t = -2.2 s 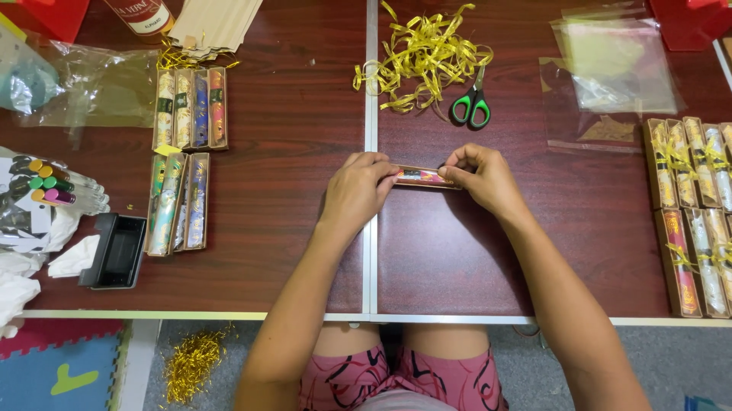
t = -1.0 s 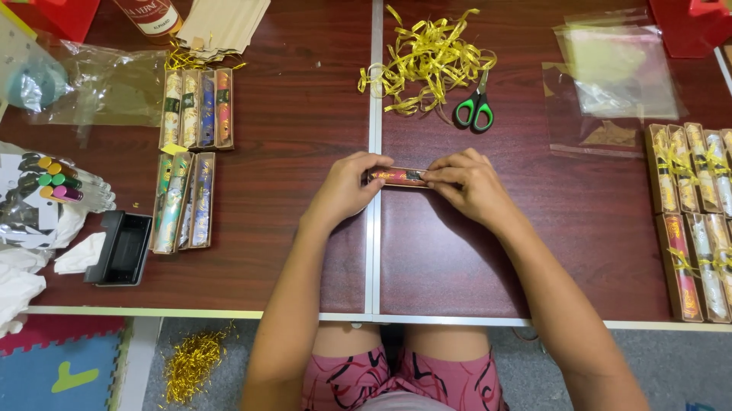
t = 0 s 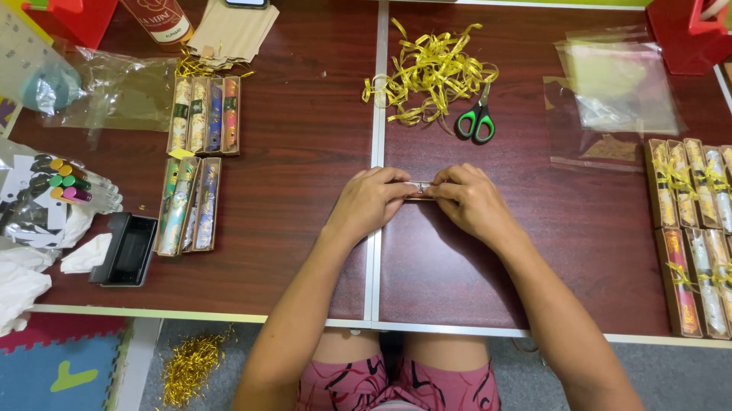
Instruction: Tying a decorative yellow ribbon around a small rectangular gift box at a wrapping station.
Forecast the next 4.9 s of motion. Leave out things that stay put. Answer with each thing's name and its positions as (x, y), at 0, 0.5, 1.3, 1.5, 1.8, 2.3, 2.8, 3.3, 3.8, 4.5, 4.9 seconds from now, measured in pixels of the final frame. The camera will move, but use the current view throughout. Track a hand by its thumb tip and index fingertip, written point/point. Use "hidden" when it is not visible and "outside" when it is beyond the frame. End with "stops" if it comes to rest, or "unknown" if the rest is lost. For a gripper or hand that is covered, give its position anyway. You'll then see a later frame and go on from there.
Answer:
left hand: (404, 196)/(414, 194) (410, 198)/(415, 196) (412, 200)/(416, 194) (409, 199)/(414, 194) (409, 199)/(414, 195) (406, 194)/(413, 192) (404, 200)/(409, 196) (406, 197)/(410, 196) (394, 190)/(397, 187) (399, 195)/(400, 184) (409, 201)/(411, 195)
right hand: (436, 197)/(431, 194) (437, 198)/(431, 196) (443, 186)/(440, 182) (468, 177)/(463, 170) (448, 200)/(444, 190) (429, 205)/(425, 194) (430, 199)/(428, 196) (429, 198)/(424, 192) (432, 197)/(428, 191) (432, 198)/(430, 192) (435, 198)/(434, 182)

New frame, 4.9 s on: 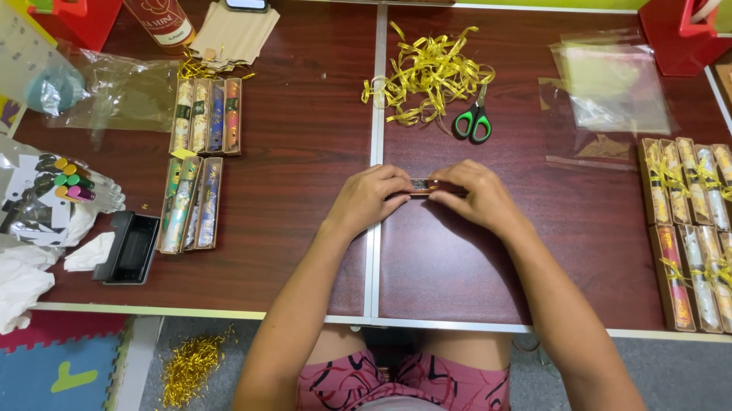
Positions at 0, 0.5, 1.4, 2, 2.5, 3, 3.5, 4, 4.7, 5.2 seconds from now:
left hand: (407, 199)/(409, 193) (405, 198)/(406, 198) (405, 196)/(409, 192) (390, 178)/(396, 176) (413, 200)/(418, 196) (413, 196)/(417, 197) (408, 194)/(414, 196) (408, 195)/(415, 197) (401, 200)/(405, 175) (411, 198)/(416, 192)
right hand: (433, 196)/(433, 181) (447, 183)/(445, 177) (431, 200)/(428, 184) (433, 193)/(431, 185) (431, 194)/(431, 186) (435, 197)/(436, 188) (434, 198)/(433, 188) (429, 199)/(426, 191) stops

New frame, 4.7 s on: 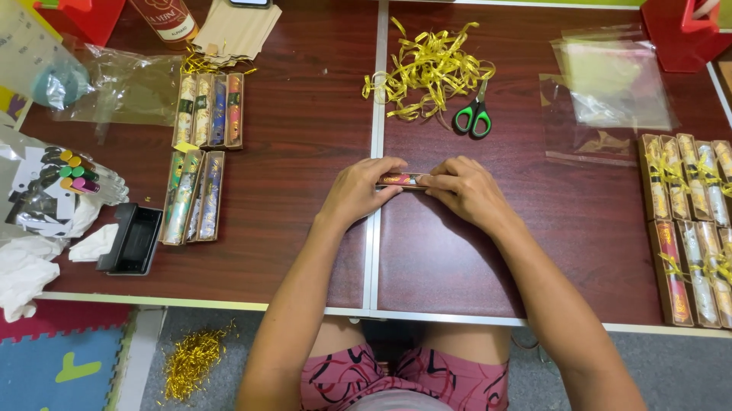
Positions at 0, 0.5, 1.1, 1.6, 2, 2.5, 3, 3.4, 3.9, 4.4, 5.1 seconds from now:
left hand: (400, 193)/(404, 167) (411, 191)/(415, 184) (412, 190)/(415, 187) (411, 191)/(419, 182) (410, 192)/(416, 169) (412, 190)/(416, 184) (414, 186)/(413, 188) (381, 182)/(386, 155) (410, 187)/(413, 181) (411, 184)/(413, 186) (412, 186)/(418, 185)
right hand: (429, 192)/(425, 183) (428, 194)/(428, 175) (464, 180)/(462, 170) (431, 188)/(431, 178) (433, 187)/(432, 178) (436, 188)/(437, 176) (428, 189)/(427, 183) (429, 186)/(429, 185) (429, 184)/(430, 183) (429, 188)/(427, 181) (430, 189)/(429, 170)

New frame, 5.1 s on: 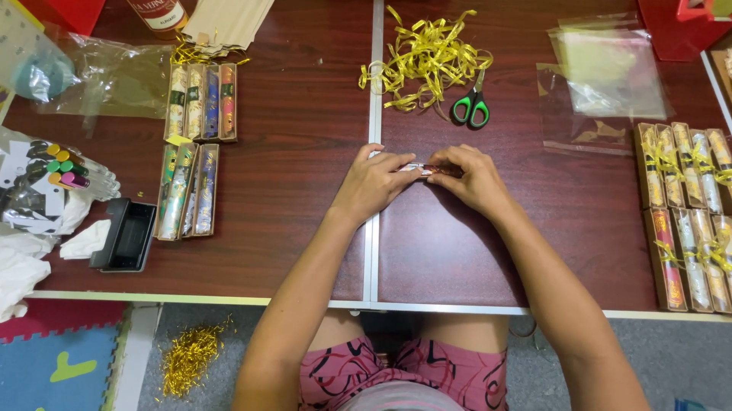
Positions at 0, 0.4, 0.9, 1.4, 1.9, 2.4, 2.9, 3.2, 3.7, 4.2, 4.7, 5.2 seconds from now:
yellow ribbon strand: hidden hidden hidden hidden hidden hidden hidden hidden hidden (428, 84) (462, 53) (498, 85)
left hand: (411, 178)/(417, 177) (406, 175)/(413, 176) (405, 175)/(412, 175) (407, 175)/(415, 174) (403, 180)/(408, 157) (377, 180)/(378, 160) (402, 182)/(404, 157) (409, 177)/(414, 174) stops
right hand: (429, 181)/(428, 163) (469, 150)/(462, 149) (455, 186)/(456, 167) (430, 185)/(430, 162) (426, 176)/(421, 172) (425, 173)/(421, 171) (426, 173)/(422, 173) (426, 174)/(423, 172) (427, 163)/(427, 158) (419, 100)/(417, 93) (460, 56)/(459, 49) (497, 77)/(496, 67)

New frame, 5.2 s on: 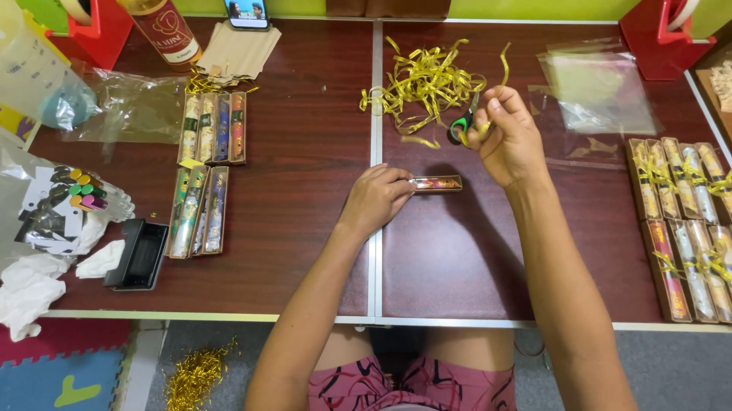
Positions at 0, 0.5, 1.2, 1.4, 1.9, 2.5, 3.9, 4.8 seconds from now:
narrow kraft gift box with red patterned roll: (420, 184) (421, 185) (408, 163) (415, 171) (410, 179) (403, 159) (410, 162) (350, 130)
yellow ribbon strand: (492, 108) (471, 152) (416, 175) (396, 165) (431, 201) (422, 204) (422, 171) (409, 172)
left hand: (411, 193)/(411, 192) (413, 194)/(413, 191) (405, 176)/(404, 170) (410, 182)/(410, 175) (405, 189)/(406, 186) (398, 172)/(398, 168) (401, 169)/(398, 159) (345, 144)/(344, 139)
right hand: (490, 101)/(489, 93) (472, 140)/(469, 126) (422, 182)/(424, 182) (414, 191)/(413, 189) (438, 173)/(436, 187) (452, 174)/(450, 181) (433, 170)/(437, 169) (438, 183)/(445, 182)

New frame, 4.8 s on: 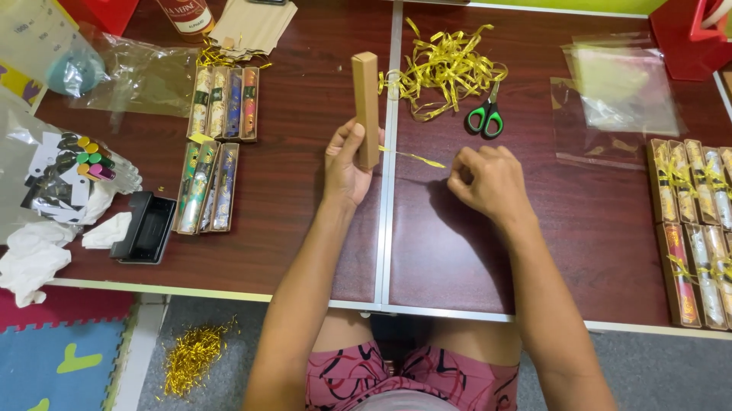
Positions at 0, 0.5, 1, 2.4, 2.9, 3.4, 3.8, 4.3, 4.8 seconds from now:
narrow kraft gift box with red patterned roll: (366, 112) (378, 117) (414, 136) (439, 157) (441, 157) (427, 152) (426, 158) (429, 169) (431, 171)
yellow ribbon strand: (423, 160) (433, 179) (419, 175) (426, 141) (424, 141) (413, 161) (422, 169) (434, 176) (437, 175)
left hand: (360, 126)/(359, 121) (370, 129)/(369, 126) (404, 148)/(400, 142) (431, 167)/(428, 154) (433, 169)/(430, 156) (423, 160)/(423, 159) (420, 170)/(419, 169) (424, 180)/(425, 176) (426, 181)/(428, 180)
right hand: (452, 173)/(459, 171) (468, 204)/(474, 201) (416, 184)/(423, 168) (437, 157)/(433, 158) (434, 162)/(433, 155) (428, 168)/(422, 170) (428, 201)/(424, 213) (463, 198)/(458, 207) (465, 174)/(462, 186)

